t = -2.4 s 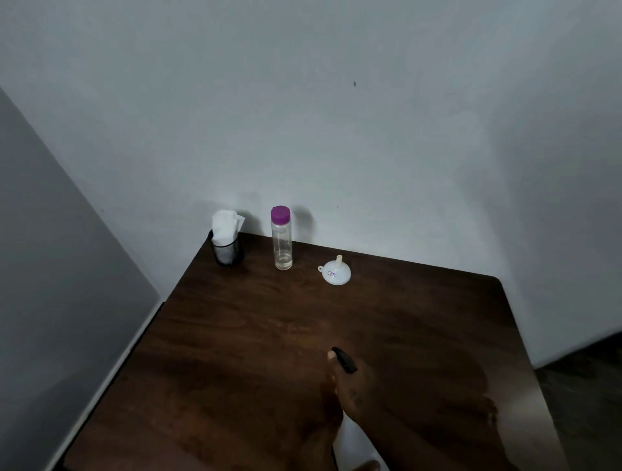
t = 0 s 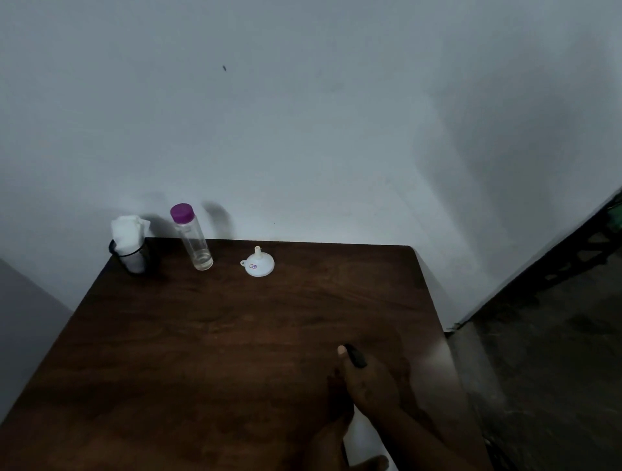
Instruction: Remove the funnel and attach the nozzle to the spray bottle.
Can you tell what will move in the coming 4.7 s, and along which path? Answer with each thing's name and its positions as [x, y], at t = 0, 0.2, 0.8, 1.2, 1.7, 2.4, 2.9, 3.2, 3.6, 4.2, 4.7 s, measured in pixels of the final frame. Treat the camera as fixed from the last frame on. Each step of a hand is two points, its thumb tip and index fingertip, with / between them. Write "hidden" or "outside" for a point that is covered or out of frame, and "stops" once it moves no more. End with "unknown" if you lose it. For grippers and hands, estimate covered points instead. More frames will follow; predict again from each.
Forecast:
white spray bottle with black nozzle: hidden hidden hidden hidden hidden hidden hidden hidden [324, 307] [316, 261] [314, 250]

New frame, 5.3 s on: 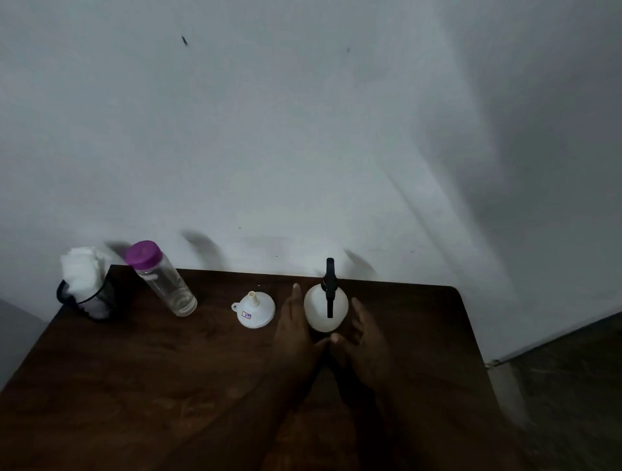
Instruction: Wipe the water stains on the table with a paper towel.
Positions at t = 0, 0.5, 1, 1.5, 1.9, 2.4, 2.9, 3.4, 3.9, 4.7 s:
white paper towel: hidden hidden hidden hidden hidden [71, 274] [34, 293] [106, 370] [122, 363] [139, 352]
left hand: [337, 336]/[293, 289] [290, 394]/[271, 348] [139, 410]/[127, 373] [43, 347]/[45, 331] [72, 300]/[62, 293] [65, 289]/[57, 285] [22, 307]/[23, 302] [92, 381]/[89, 368] [102, 366]/[95, 344] [147, 417]/[144, 378]
right hand: [334, 343]/[351, 305] [290, 385]/[290, 366] [141, 400]/[139, 395] [44, 341]/[50, 344] [79, 292]/[86, 291] [79, 284]/[83, 289] [47, 286]/[48, 290] [114, 358]/[118, 357] [144, 373]/[156, 355] [134, 396]/[135, 349]

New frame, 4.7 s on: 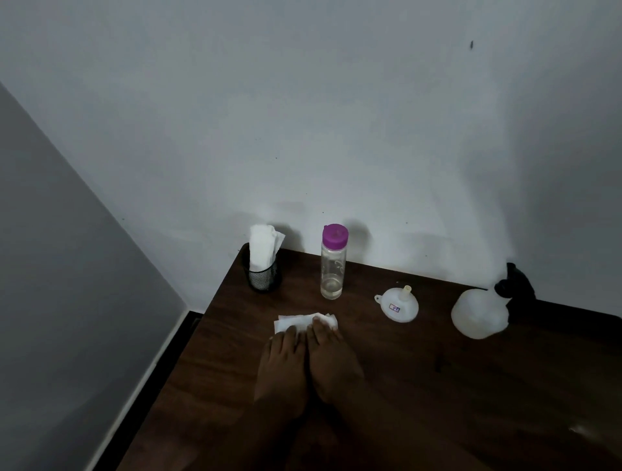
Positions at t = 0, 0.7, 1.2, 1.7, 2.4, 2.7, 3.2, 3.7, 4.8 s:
white paper towel: [305, 324] [309, 318] [310, 329] [374, 337] [477, 353] [527, 364] [566, 393] [515, 385] [346, 326]
left hand: [317, 384]/[306, 349] [298, 368]/[299, 343] [316, 384]/[309, 360] [384, 394]/[371, 366] [513, 411]/[486, 360] [563, 427]/[529, 386] [585, 441]/[568, 400] [509, 423]/[504, 387] [337, 368]/[339, 331]
right hand: [302, 362]/[303, 320] [291, 389]/[311, 352] [309, 382]/[316, 362] [378, 390]/[380, 354] [477, 415]/[476, 383] [524, 416]/[523, 388] [541, 452]/[547, 420] [473, 442]/[512, 394] [328, 367]/[346, 337]

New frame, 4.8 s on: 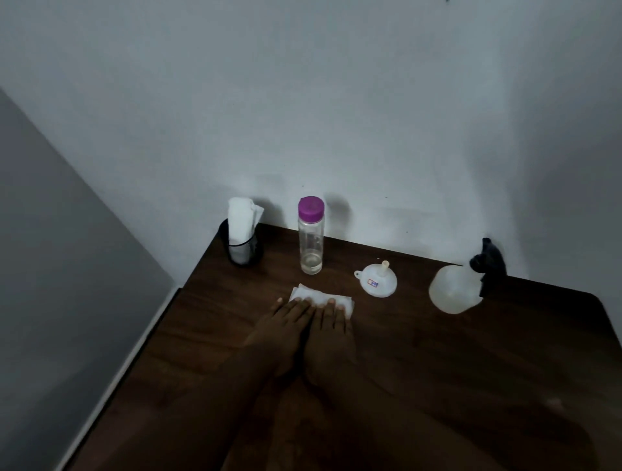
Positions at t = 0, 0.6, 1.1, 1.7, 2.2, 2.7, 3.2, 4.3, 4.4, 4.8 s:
white paper towel: [322, 300] [271, 297] [289, 318] [367, 337] [457, 349] [523, 369] [497, 381] [311, 315] [295, 311] [255, 311]
left hand: [309, 340]/[314, 304] [270, 344]/[265, 320] [305, 358]/[291, 324] [391, 379]/[372, 343] [484, 397]/[461, 355] [540, 418]/[525, 375] [494, 428]/[478, 396] [296, 355]/[302, 318] [280, 348]/[287, 314] [249, 353]/[251, 315]
right hand: [303, 339]/[322, 311] [271, 335]/[273, 299] [299, 355]/[293, 319] [382, 379]/[370, 340] [470, 391]/[456, 350] [529, 417]/[521, 394] [466, 445]/[483, 404] [280, 365]/[308, 336] [268, 356]/[295, 319] [242, 354]/[256, 313]

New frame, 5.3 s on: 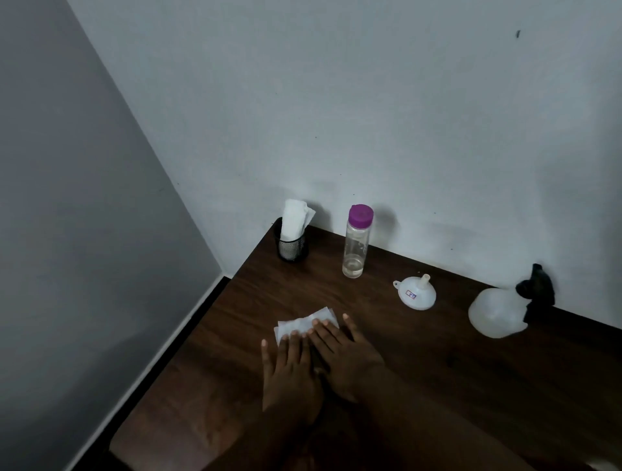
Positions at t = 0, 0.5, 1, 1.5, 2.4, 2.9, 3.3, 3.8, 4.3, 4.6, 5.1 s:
white paper towel: [305, 325] [370, 362] [456, 390] [534, 415] [507, 424] [411, 374] [340, 341] [280, 335] [301, 367] [340, 387] [408, 415]
left hand: [321, 365]/[306, 331] [402, 412]/[374, 370] [502, 455]/[459, 397] outside/[542, 429] outside/[499, 429] [393, 424]/[400, 377] [322, 385]/[332, 346] [276, 380]/[276, 341] [319, 417]/[303, 374] [367, 445]/[343, 396] outside/[415, 427]
right hand: [313, 361]/[308, 328] [388, 406]/[376, 363] [476, 442]/[460, 392] outside/[536, 439] outside/[494, 443] [367, 420]/[403, 394] [302, 399]/[336, 371] [265, 381]/[279, 339] [313, 416]/[309, 368] [358, 438]/[348, 386] [432, 470]/[414, 413]

